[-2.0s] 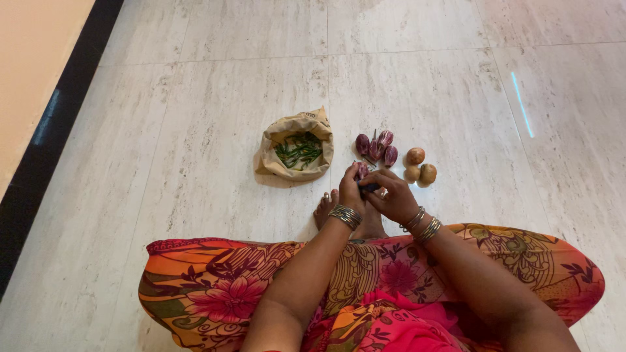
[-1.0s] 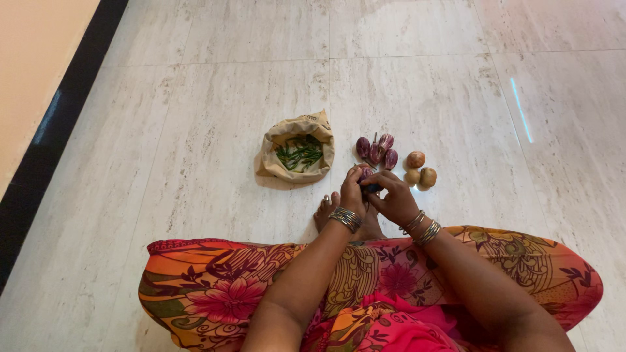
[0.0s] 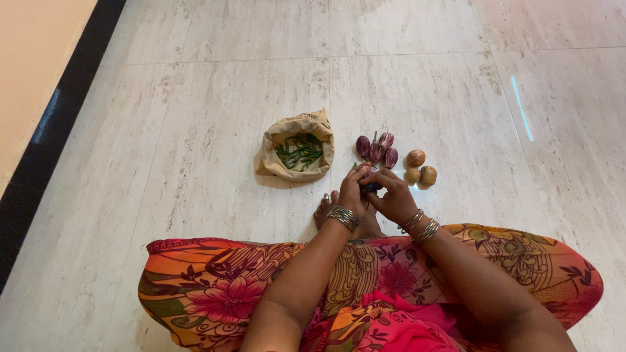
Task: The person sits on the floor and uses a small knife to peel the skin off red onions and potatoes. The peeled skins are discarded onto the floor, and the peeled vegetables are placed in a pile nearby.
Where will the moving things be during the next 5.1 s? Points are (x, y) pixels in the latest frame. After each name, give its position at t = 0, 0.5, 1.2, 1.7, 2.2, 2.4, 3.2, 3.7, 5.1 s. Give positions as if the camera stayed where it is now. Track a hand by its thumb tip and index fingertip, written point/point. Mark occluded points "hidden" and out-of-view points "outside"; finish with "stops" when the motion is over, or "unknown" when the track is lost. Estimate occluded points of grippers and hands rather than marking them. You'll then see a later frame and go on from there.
small purple striped eggplant: (367, 174) (373, 185) (366, 172) (374, 183) (376, 182) (373, 183) (379, 179) (369, 172) (379, 178)
small blue-handled knife: (372, 187) (383, 169) (373, 185) (385, 171) (390, 166) (386, 172) (394, 163) (372, 187) (394, 164)
left hand: (363, 167)/(368, 163) (366, 168)/(376, 176) (358, 167)/(366, 163) (368, 170)/(377, 165) (372, 171)/(378, 167) (369, 169)/(375, 165) (372, 170)/(380, 162) (361, 166)/(367, 160) (370, 170)/(381, 158)
right hand: (365, 192)/(364, 180) (379, 173)/(380, 163) (364, 192)/(363, 180) (380, 174)/(379, 164) (385, 170)/(387, 161) (380, 175)/(380, 166) (388, 167)/(391, 159) (365, 193)/(365, 181) (387, 168)/(390, 160)

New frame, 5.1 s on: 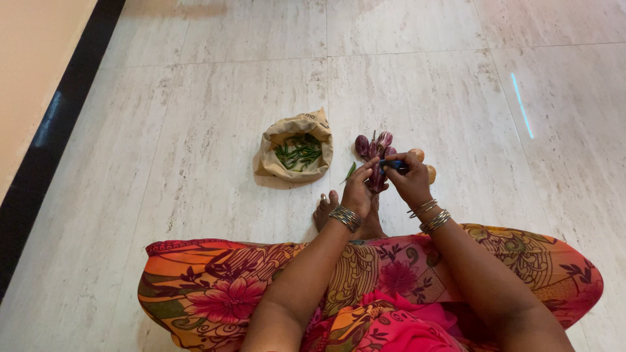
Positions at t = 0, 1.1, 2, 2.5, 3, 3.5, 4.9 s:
small purple striped eggplant: (378, 177) (376, 179) (377, 177) (365, 168) (379, 169) stops
small blue-handled knife: (392, 163) (390, 166) (393, 162) (379, 176) (395, 161) (388, 166) (391, 165)
left hand: (369, 169)/(379, 157) (373, 169)/(376, 164) (371, 168)/(374, 156) (363, 165)/(361, 158) (372, 170)/(373, 155) stops
right hand: (385, 167)/(389, 159) (383, 169)/(386, 161) (385, 165)/(388, 157) (373, 180)/(372, 170) (388, 165)/(391, 157) (382, 170)/(384, 161) (383, 169)/(385, 160)

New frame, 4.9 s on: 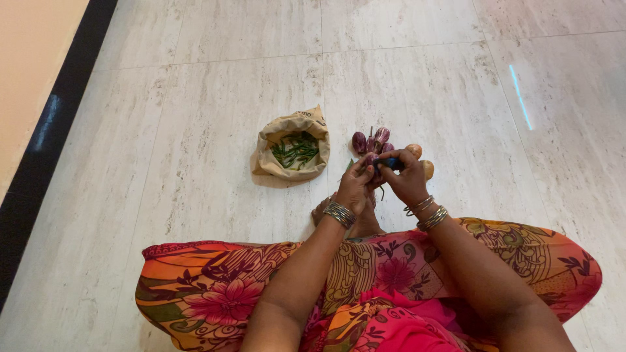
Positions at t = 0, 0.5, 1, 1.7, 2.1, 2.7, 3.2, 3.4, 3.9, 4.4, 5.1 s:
small blue-handled knife: (388, 162) (386, 163) (390, 160) (382, 168) (395, 156) (379, 170) (389, 159) (380, 169) (393, 157) (379, 171) (395, 157)
left hand: (371, 167)/(372, 154) (370, 168)/(367, 153) (378, 172)/(374, 157) (368, 166)/(361, 153) (378, 171)/(379, 154) (364, 163)/(361, 151) (377, 171)/(375, 157) (364, 164)/(361, 154) (380, 172)/(378, 156) (362, 161)/(356, 151) (376, 170)/(375, 151)
right hand: (381, 166)/(383, 157) (379, 168)/(381, 159) (383, 163)/(386, 154) (375, 172)/(377, 162) (389, 159)/(391, 152) (374, 173)/(374, 165) (383, 164)/(384, 154) (374, 173)/(372, 164) (388, 159)/(390, 152) (372, 174)/(370, 165) (389, 159)/(390, 153)

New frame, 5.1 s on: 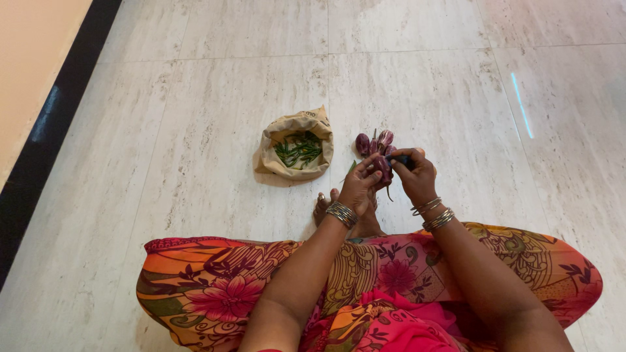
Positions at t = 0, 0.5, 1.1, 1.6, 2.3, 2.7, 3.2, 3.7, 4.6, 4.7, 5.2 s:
small purple striped eggplant: (382, 170) (375, 164) (377, 166) (380, 173) (368, 164) (388, 173) (369, 166) (387, 172) (388, 180) (389, 184) (372, 167)
small blue-handled knife: (399, 159) (392, 167) (394, 167) (395, 163) (385, 171) (401, 158) (385, 172) (401, 158) (398, 160) (398, 161) (387, 170)
left hand: (380, 172)/(379, 153) (376, 170)/(374, 156) (377, 171)/(375, 154) (381, 173)/(380, 158) (368, 166)/(364, 154) (384, 176)/(387, 157) (370, 168)/(365, 157) (381, 174)/(383, 158) (387, 178)/(389, 165) (391, 182)/(393, 167) (374, 167)/(373, 158)
right hand: (393, 162)/(394, 155) (386, 170)/(384, 160) (387, 169)/(386, 160) (389, 166)/(388, 158) (378, 175)/(377, 166) (394, 159)/(394, 153) (377, 175)/(377, 167) (395, 160)/(394, 153) (393, 163)/(394, 156) (392, 163)/(393, 156) (381, 172)/(379, 163)

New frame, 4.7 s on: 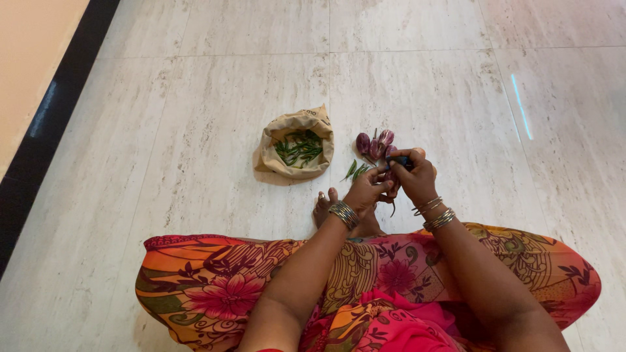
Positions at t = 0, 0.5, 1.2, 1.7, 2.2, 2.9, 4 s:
small purple striped eggplant: (389, 184) (372, 166) (384, 173) (366, 165) (381, 174) (381, 173) (380, 181)
small blue-handled knife: (398, 160) (388, 169) (400, 160) (384, 170) (395, 163) stops
left hand: (392, 181)/(393, 167) (375, 167)/(373, 158) (383, 174)/(382, 159) (368, 164)/(365, 155) (385, 174)/(384, 162) (379, 168)/(380, 159) (382, 171)/(380, 167)
right hand: (393, 163)/(394, 156) (381, 172)/(380, 162) (393, 162)/(393, 156) (377, 174)/(375, 165) (388, 167)/(388, 160) stops

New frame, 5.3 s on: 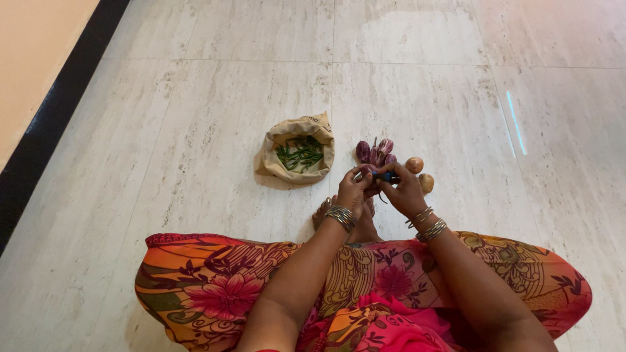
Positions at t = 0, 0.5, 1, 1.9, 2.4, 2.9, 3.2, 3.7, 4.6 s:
small purple striped eggplant: (369, 178) (385, 183) (368, 176) (369, 177) (380, 185) (376, 177) (386, 185) (367, 177) (389, 188)
small blue-handled knife: (385, 177) (399, 168) (384, 181) (386, 180) (394, 175) (392, 175) (400, 170) (383, 181) (402, 168)
left hand: (371, 173)/(368, 166) (382, 186)/(382, 168) (369, 177)/(366, 168) (371, 177)/(367, 166) (383, 187)/(379, 171) (371, 177)/(372, 165) (384, 184)/(384, 171) (367, 174)/(366, 166) (388, 186)/(388, 175)
right hand: (379, 182)/(380, 173) (392, 171)/(395, 161) (376, 185)/(377, 177) (378, 184)/(381, 176) (385, 180)/(385, 172) (384, 180)/(384, 172) (393, 175)/(393, 168) (376, 185)/(377, 176) (394, 173)/(395, 165)

